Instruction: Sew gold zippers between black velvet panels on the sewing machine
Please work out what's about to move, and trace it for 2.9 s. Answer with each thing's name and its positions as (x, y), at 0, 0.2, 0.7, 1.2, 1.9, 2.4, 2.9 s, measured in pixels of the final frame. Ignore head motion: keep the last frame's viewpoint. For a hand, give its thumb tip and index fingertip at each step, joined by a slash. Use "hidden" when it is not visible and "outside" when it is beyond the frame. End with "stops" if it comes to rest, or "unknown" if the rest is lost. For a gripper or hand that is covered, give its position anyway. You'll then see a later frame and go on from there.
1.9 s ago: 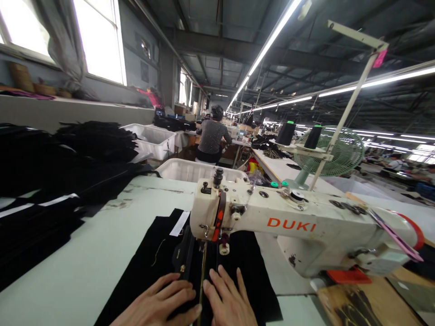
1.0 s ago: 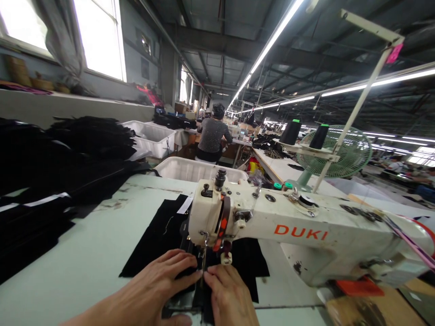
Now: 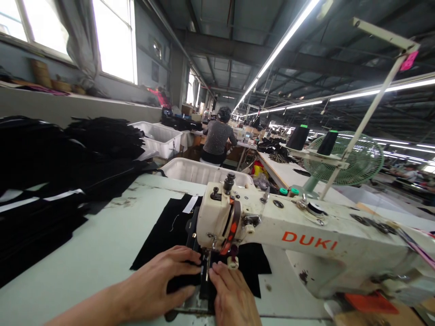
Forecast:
black velvet panels joined by a gold zipper: (202, 252) (202, 251) (139, 311) outside outside outside outside
left hand: (191, 283)/(204, 266) (190, 255)/(203, 242) outside outside outside outside outside
right hand: (219, 292)/(206, 267) (221, 286)/(208, 266) (247, 319)/(231, 301) outside outside outside outside

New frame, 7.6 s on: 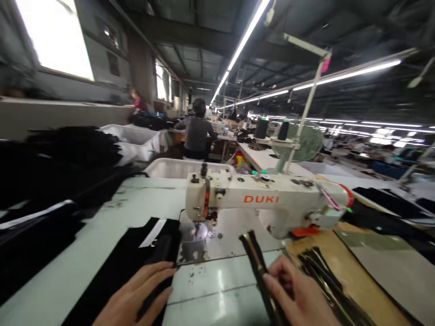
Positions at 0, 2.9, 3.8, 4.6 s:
black velvet panel with white label and leather trim: (133, 276) (167, 256) (159, 258) (161, 253)
gold zipper on black tape: (262, 276) hidden (196, 262) (197, 257)
left hand: (171, 301)/(178, 278) (187, 271)/(193, 246) (177, 268)/(197, 236) (180, 263)/(200, 233)
right hand: (264, 275)/(269, 286) (196, 261)/(195, 248) (195, 260)/(192, 248) (195, 255)/(192, 242)

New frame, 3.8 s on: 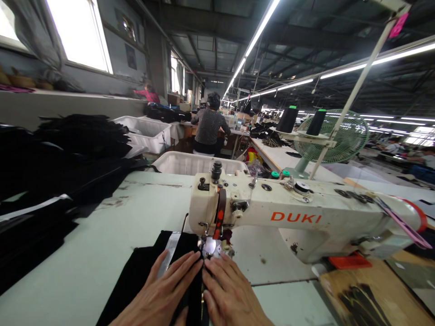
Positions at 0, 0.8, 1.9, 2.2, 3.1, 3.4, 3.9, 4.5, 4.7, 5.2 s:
black velvet panel with white label and leather trim: (155, 285) (158, 276) (157, 273) (158, 274) (144, 308) (133, 319) (144, 323) (147, 321) outside (146, 317)
gold zipper on black tape: (203, 294) (204, 286) (205, 280) (206, 283) (239, 297) (229, 314) outside stops
left hand: (179, 298)/(206, 262) (183, 289)/(209, 255) (182, 283)/(206, 253) (185, 280)/(206, 252) (163, 322)/outside outside/(181, 316) outside outside outside outside
right hand: (202, 290)/(199, 271) (201, 281)/(198, 263) (210, 271)/(201, 256) (214, 270)/(202, 255) (255, 301)/(245, 307) outside outside outside outside outside

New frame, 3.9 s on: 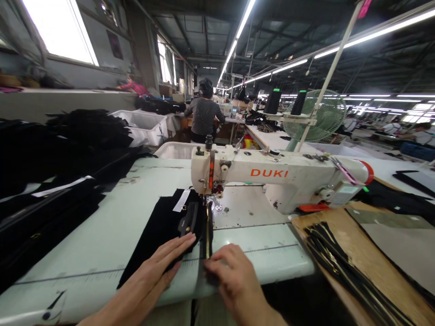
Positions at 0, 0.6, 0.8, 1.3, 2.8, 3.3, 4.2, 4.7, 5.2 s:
black velvet panel with white label and leather trim: (167, 237) (168, 237) (166, 237) (167, 239) (167, 242) (168, 241) (171, 227) (172, 220) (174, 220)
gold zipper on black tape: (208, 235) (208, 236) (207, 236) (207, 237) (205, 241) (206, 249) (205, 217) (207, 227) (208, 230)
left hand: (174, 263)/(193, 239) (171, 276)/(201, 253) (166, 281)/(207, 258) (166, 284)/(206, 263) (186, 295)/(206, 262) (183, 307)/(207, 259) unknown
right hand: (211, 266)/(204, 266) (211, 282)/(201, 274) (207, 283)/(196, 279) (208, 282)/(199, 279) (221, 242)/(204, 235) (220, 239)/(202, 229) (206, 221)/(199, 219) (216, 218)/(211, 211) (215, 207)/(213, 208)

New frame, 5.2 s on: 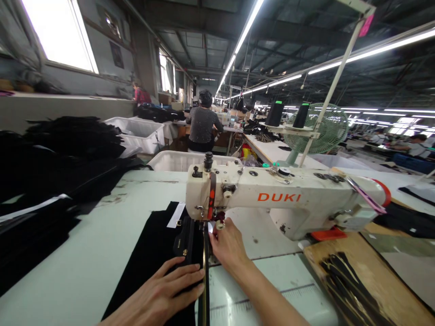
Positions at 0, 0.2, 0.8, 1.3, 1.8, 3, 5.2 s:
black velvet panel with white label and leather trim: (162, 261) (160, 268) (158, 266) (164, 243) (165, 235) (163, 219) (246, 240)
gold zipper on black tape: (205, 267) (203, 273) (203, 266) (202, 248) (203, 242) (202, 228) (211, 244)
left hand: outside/(213, 291) outside/(208, 294) (177, 324)/(209, 293) (175, 311)/(203, 261) (182, 297)/(202, 251) (191, 277)/(203, 238) (133, 207)/(128, 208)
right hand: (213, 234)/(212, 235) (213, 228)/(212, 230) (215, 257)/(201, 252) (214, 263)/(200, 263) (214, 267)/(201, 268) (214, 254)/(199, 243) (209, 271)/(203, 263)

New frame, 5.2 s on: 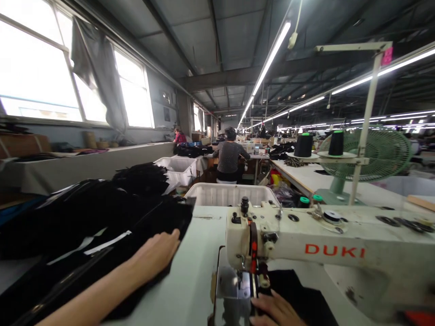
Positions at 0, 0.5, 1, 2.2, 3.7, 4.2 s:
black velvet panel with white label and leather trim: (299, 301) outside outside outside outside outside
gold zipper on black tape: (255, 299) outside outside outside outside outside
plain black velvet panel: (167, 226) outside outside outside (206, 324) (205, 325)
left hand: (180, 244)/(176, 244) outside (228, 308)/(235, 279) outside/(250, 313) outside/(251, 312) outside/(252, 319)
right hand: outside/(249, 325) outside outside/(246, 322) outside/(246, 320) outside/(248, 313) outside/(248, 322)

